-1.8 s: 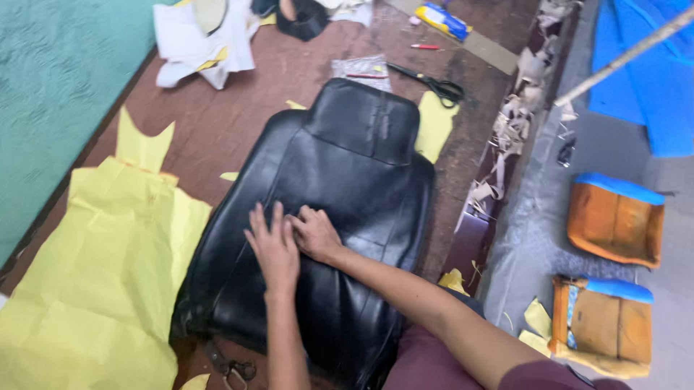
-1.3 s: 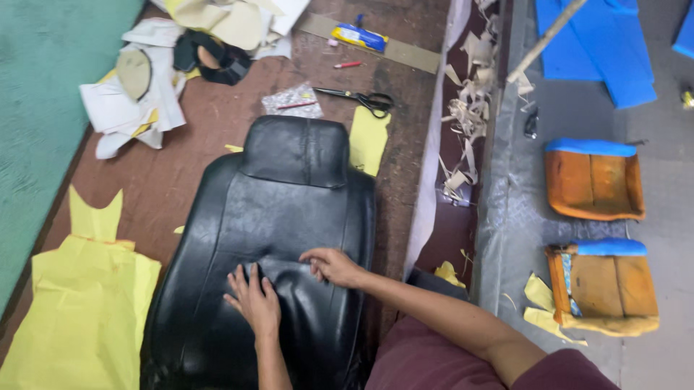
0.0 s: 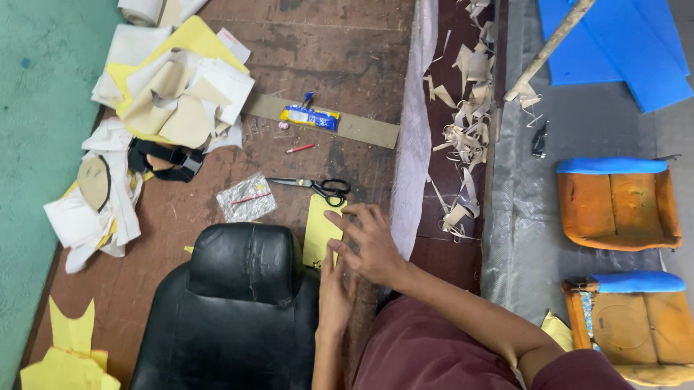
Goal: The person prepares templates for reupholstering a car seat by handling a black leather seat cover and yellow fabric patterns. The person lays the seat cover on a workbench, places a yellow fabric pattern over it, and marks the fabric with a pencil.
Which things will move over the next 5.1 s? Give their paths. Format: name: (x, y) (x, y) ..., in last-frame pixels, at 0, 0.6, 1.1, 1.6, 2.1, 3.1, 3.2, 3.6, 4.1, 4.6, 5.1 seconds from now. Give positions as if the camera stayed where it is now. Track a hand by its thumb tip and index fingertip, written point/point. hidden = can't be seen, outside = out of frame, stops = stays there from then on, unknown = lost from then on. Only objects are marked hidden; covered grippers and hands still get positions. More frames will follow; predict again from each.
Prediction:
left hand: (357, 272)/(350, 250) (312, 277)/(307, 261) (315, 263)/(306, 247) (324, 278)/(282, 254) (300, 286)/(303, 267) (274, 303)/(244, 287) (264, 306)/(232, 295) (272, 308)/(261, 294) (280, 299)/(261, 291) (274, 316)/(257, 306) outside
right hand: (331, 243)/(327, 213) (306, 249)/(297, 229) (308, 263)/(301, 223) (306, 270)/(320, 208) (306, 273)/(292, 240) (300, 284)/(294, 239) (298, 285)/(302, 231) (295, 307)/(277, 286) (289, 320)/(271, 304) (301, 328)/(286, 311) (254, 375)/(242, 372)

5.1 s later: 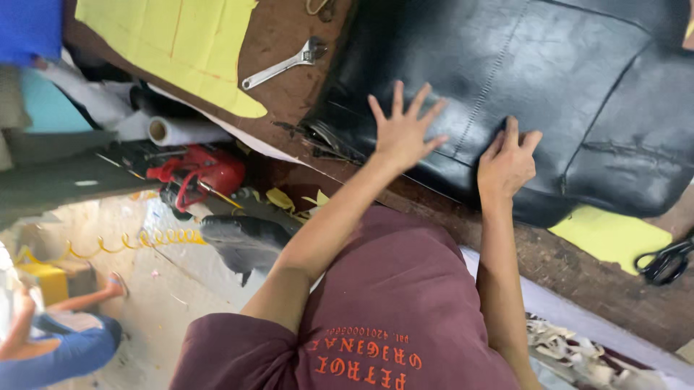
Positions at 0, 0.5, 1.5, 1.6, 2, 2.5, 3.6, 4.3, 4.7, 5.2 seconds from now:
cracked, torn black leather seat back: (247, 241) (247, 241) (247, 241) (247, 241) (247, 241) (247, 241) (247, 241) (230, 260) (244, 265) (246, 249)
left hand: (448, 142)/(447, 102) (393, 107)/(402, 83) (246, 28)/(231, 9) (246, 29)/(231, 9) (248, 30)/(236, 11) (224, 101)/(189, 84) (215, 249)/(192, 255) (275, 264)/(261, 271) (275, 292)/(279, 269) (264, 267)/(278, 253)
right hand: (500, 133)/(509, 119) (424, 41)/(431, 23) (444, 42)/(449, 24) (445, 42)/(450, 23) (444, 39)/(450, 23) (240, 75)/(237, 26) (212, 244)/(191, 233) (222, 250)/(214, 235) (233, 270)/(233, 257) (211, 187)/(200, 181)

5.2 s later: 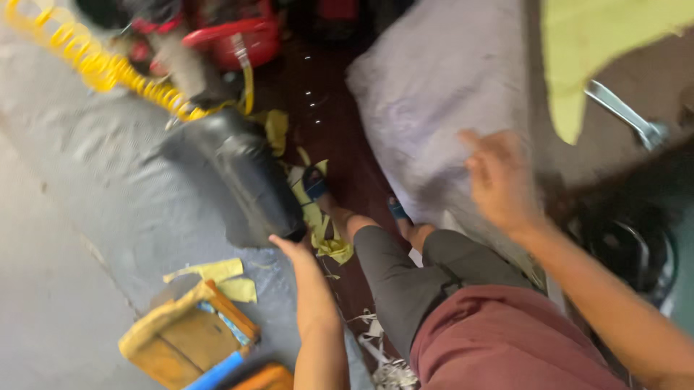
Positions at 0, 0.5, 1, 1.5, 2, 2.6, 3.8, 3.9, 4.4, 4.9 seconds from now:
smooth black leather seat back: (645, 238) (645, 238) (645, 238) (606, 268) (597, 244) (653, 261) outside outside outside outside
cracked, torn black leather seat back: (233, 179) (244, 165) (251, 187) stops
left hand: (265, 231)/(284, 219) (334, 166)/(317, 160) outside outside outside outside outside outside outside outside
right hand: (475, 167)/(466, 143) outside outside outside outside outside outside outside outside outside

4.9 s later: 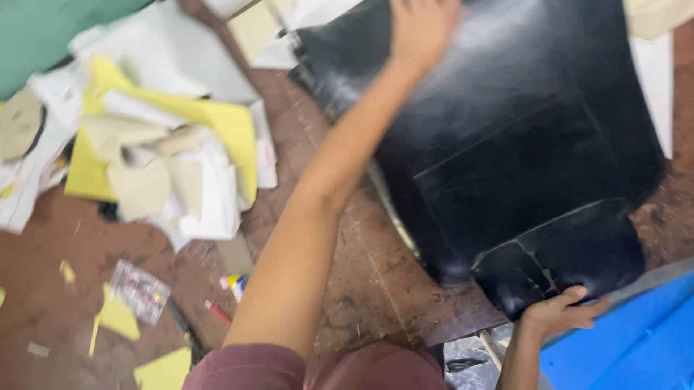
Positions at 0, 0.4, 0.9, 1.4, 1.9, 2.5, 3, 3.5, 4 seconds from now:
smooth black leather seat back: (499, 141) (517, 140) (517, 140) hidden hidden hidden hidden hidden hidden
left hand: (470, 45)/(465, 5) (422, 278)/(424, 249) outside outside outside outside outside outside outside
right hand: (582, 287)/(600, 295) (522, 244)/(547, 233) (244, 357)/(216, 334) outside outside outside outside outside outside

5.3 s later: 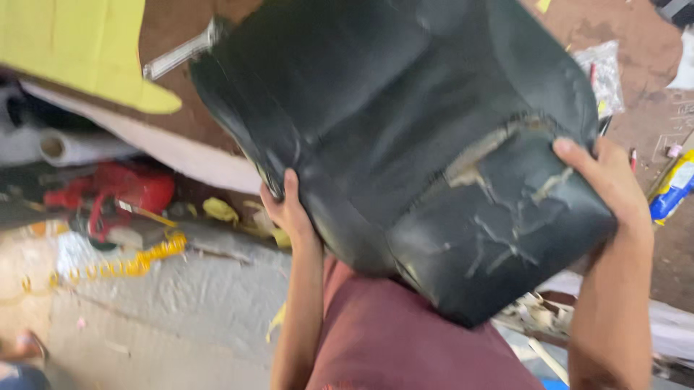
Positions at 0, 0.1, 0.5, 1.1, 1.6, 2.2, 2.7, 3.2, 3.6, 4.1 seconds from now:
cracked, torn black leather seat back: (407, 135) (415, 137) (437, 111) (425, 94) (425, 94) (430, 109) (413, 124) (425, 125) (434, 98) (438, 96)
left hand: (288, 170)/(271, 163) (296, 166)/(276, 160) (356, 168)/(323, 165) (296, 117)/(290, 100) (329, 37)/outside outside outside (448, 126)/(461, 87) (474, 125)/(484, 88) (514, 161)/(529, 124)
right hand: (562, 144)/(560, 145) (566, 145)/(565, 143) (559, 113)/(553, 128) (431, 95)/(443, 92) (390, 48)/(404, 23) (456, 185)/(494, 190) (462, 197)/(500, 223) (471, 208)/(515, 220) (557, 176)/(605, 175) (588, 173)/(582, 169)

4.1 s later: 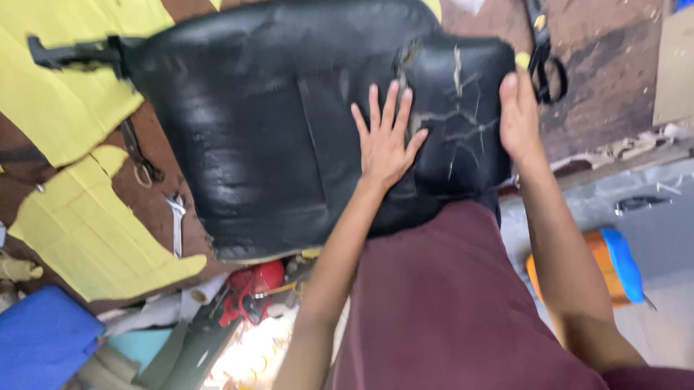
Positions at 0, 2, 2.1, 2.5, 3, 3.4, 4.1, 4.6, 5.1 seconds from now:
cracked, torn black leather seat back: (320, 130) (262, 178) stops
yellow pattern sheet with red lines: (89, 233) (89, 233) (89, 233) (89, 233) (92, 235) (61, 249) (186, 178) (250, 140) (277, 157)
left hand: (424, 129)/(406, 89) (180, 263)/(153, 264) (164, 252)/(136, 255) (141, 230)/(138, 227) (127, 229)/(126, 227) (55, 270)/(54, 269) (266, 187)/(263, 184) (335, 172)/(324, 139) (368, 177)/(352, 143)

